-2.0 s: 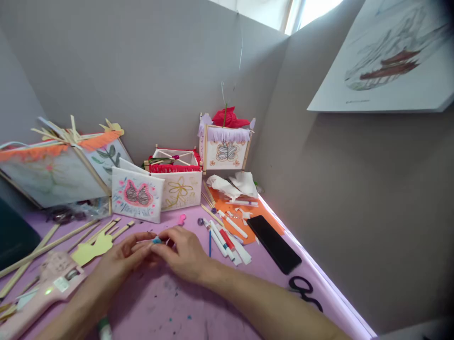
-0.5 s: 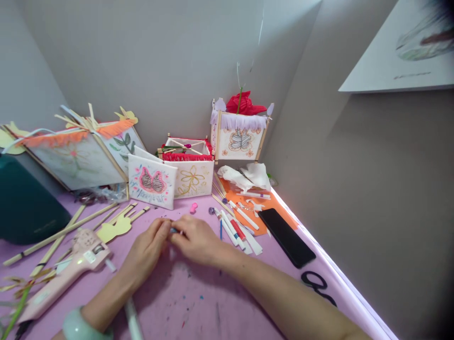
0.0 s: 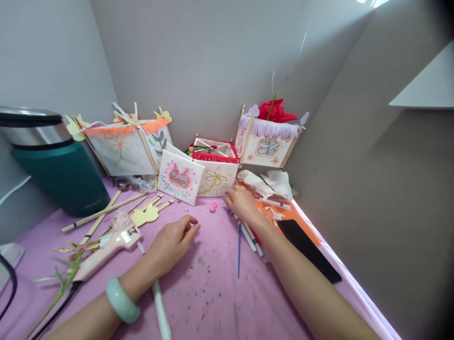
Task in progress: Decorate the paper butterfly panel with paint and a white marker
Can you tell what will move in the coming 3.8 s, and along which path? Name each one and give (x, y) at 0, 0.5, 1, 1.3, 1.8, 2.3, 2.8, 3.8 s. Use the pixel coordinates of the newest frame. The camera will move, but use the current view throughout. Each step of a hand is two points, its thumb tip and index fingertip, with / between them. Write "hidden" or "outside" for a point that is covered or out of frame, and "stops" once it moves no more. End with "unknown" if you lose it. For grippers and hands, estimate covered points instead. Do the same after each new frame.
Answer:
small blue paint pot: (210, 216) (221, 209) (230, 203) stops
small pink paint pot: (214, 206) (205, 215) (194, 221) (198, 222) (197, 220) (195, 225) (199, 221) (202, 224)
left hand: (198, 225)/(198, 228) (198, 220)/(197, 222) (196, 218)/(196, 218) (197, 221)/(199, 220) (197, 219)/(201, 222) (204, 225)/(206, 216) (200, 219)/(197, 220) (201, 221)/(198, 222)
right hand: (224, 199)/(224, 197) (206, 217)/(205, 214) (197, 224)/(201, 223) (195, 222)/(193, 233) (197, 220)/(197, 237) (197, 216)/(195, 239) (200, 224)/(197, 220) (201, 225)/(201, 226)

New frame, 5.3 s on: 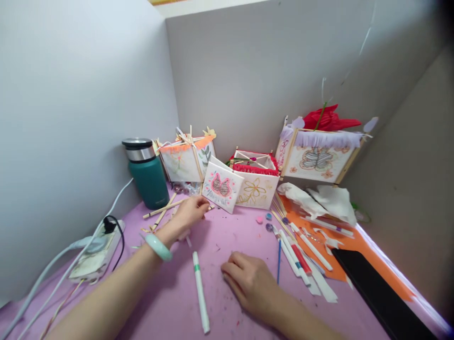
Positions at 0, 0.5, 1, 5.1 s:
left hand: (207, 205)/(209, 208) (194, 186)/(191, 184) (193, 189)/(190, 185) unknown
right hand: (227, 275)/(224, 279) (230, 272)/(226, 278) (230, 271)/(226, 277) outside

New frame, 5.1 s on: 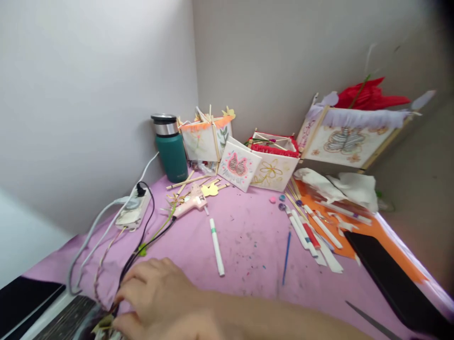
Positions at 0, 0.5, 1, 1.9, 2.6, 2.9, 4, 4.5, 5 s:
white marker with green band: (216, 246) (220, 248) (232, 244) (339, 214) stops
thin blue paintbrush: (287, 255) (287, 255) (287, 255) (287, 255) (278, 235) (264, 226) (256, 240) (256, 242) (256, 245)
clear rhinestone sticker sheet: (323, 214) (323, 214) (323, 214) hidden hidden hidden hidden hidden (300, 207)
right hand: (128, 336)/(130, 318) (233, 264)/(233, 263) (300, 272)/(283, 259) (352, 224)/(349, 228) (300, 232)/(308, 234) (299, 234)/(306, 233) (330, 215)/(328, 221) (328, 217)/(328, 216) (309, 208)/(312, 215)

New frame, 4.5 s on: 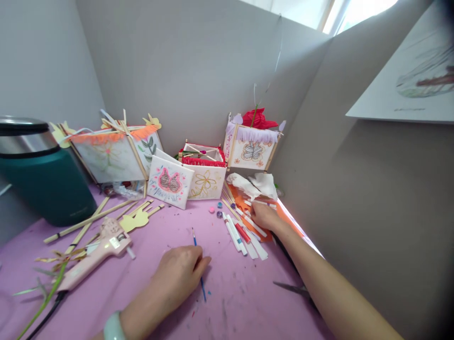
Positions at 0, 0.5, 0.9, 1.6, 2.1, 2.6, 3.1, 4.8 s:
clear rhinestone sticker sheet: hidden (233, 212) (188, 231) (189, 235) (195, 231) (195, 230) (187, 230) (183, 231)
left hand: (206, 255)/(198, 271) (203, 244)/(201, 252) (190, 220)/(185, 232) (190, 221)/(183, 232) (183, 223)/(183, 228) (191, 226)/(191, 229) (190, 222)/(186, 233) (193, 228)/(189, 235)
right hand: (253, 214)/(253, 212) (239, 212)/(242, 217) (192, 230)/(199, 237) (195, 223)/(197, 238) (198, 221)/(203, 229) (198, 221)/(203, 229) (192, 228)/(197, 240) unknown

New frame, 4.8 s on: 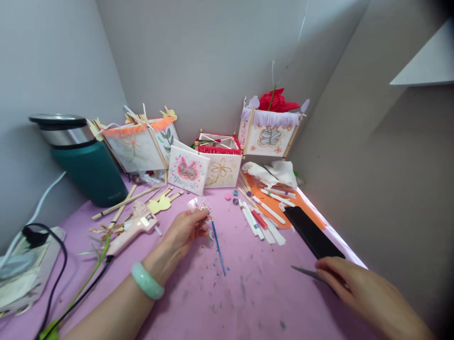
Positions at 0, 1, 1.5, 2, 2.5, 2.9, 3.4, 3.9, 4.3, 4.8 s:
clear rhinestone sticker sheet: (203, 213) (209, 218) (208, 214) (218, 215) (217, 224) (217, 226) (217, 226) (216, 224) (218, 224) (223, 224)
left hand: (212, 211)/(208, 217) (215, 212)/(212, 221) (216, 215)/(207, 226) (213, 216)/(214, 215) (214, 221)/(218, 221) (213, 224)/(220, 223) (214, 224)/(220, 223) (213, 224)/(217, 225) (212, 219)/(213, 223) (209, 216)/(208, 219)

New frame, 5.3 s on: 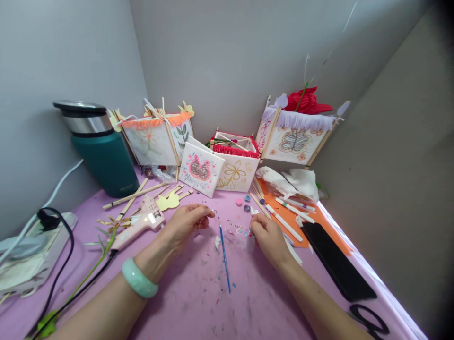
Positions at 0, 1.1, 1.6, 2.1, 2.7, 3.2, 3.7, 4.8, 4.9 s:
clear rhinestone sticker sheet: (243, 236) (236, 229) stops
small rhinestone sticker strip: (214, 212) (216, 205) (213, 210) (211, 212) (198, 177) (196, 173) (195, 173) hidden hidden
left hand: (213, 211)/(213, 216) (210, 215)/(215, 212) (215, 208)/(211, 214) (212, 206)/(208, 212) (199, 185)/(199, 187) (198, 175)/(197, 176) unknown
right hand: (253, 224)/(254, 232) (222, 197)/(218, 202) (215, 195)/(211, 205) (219, 189)/(215, 202) (202, 172)/(202, 177) (198, 166)/(201, 170) stops

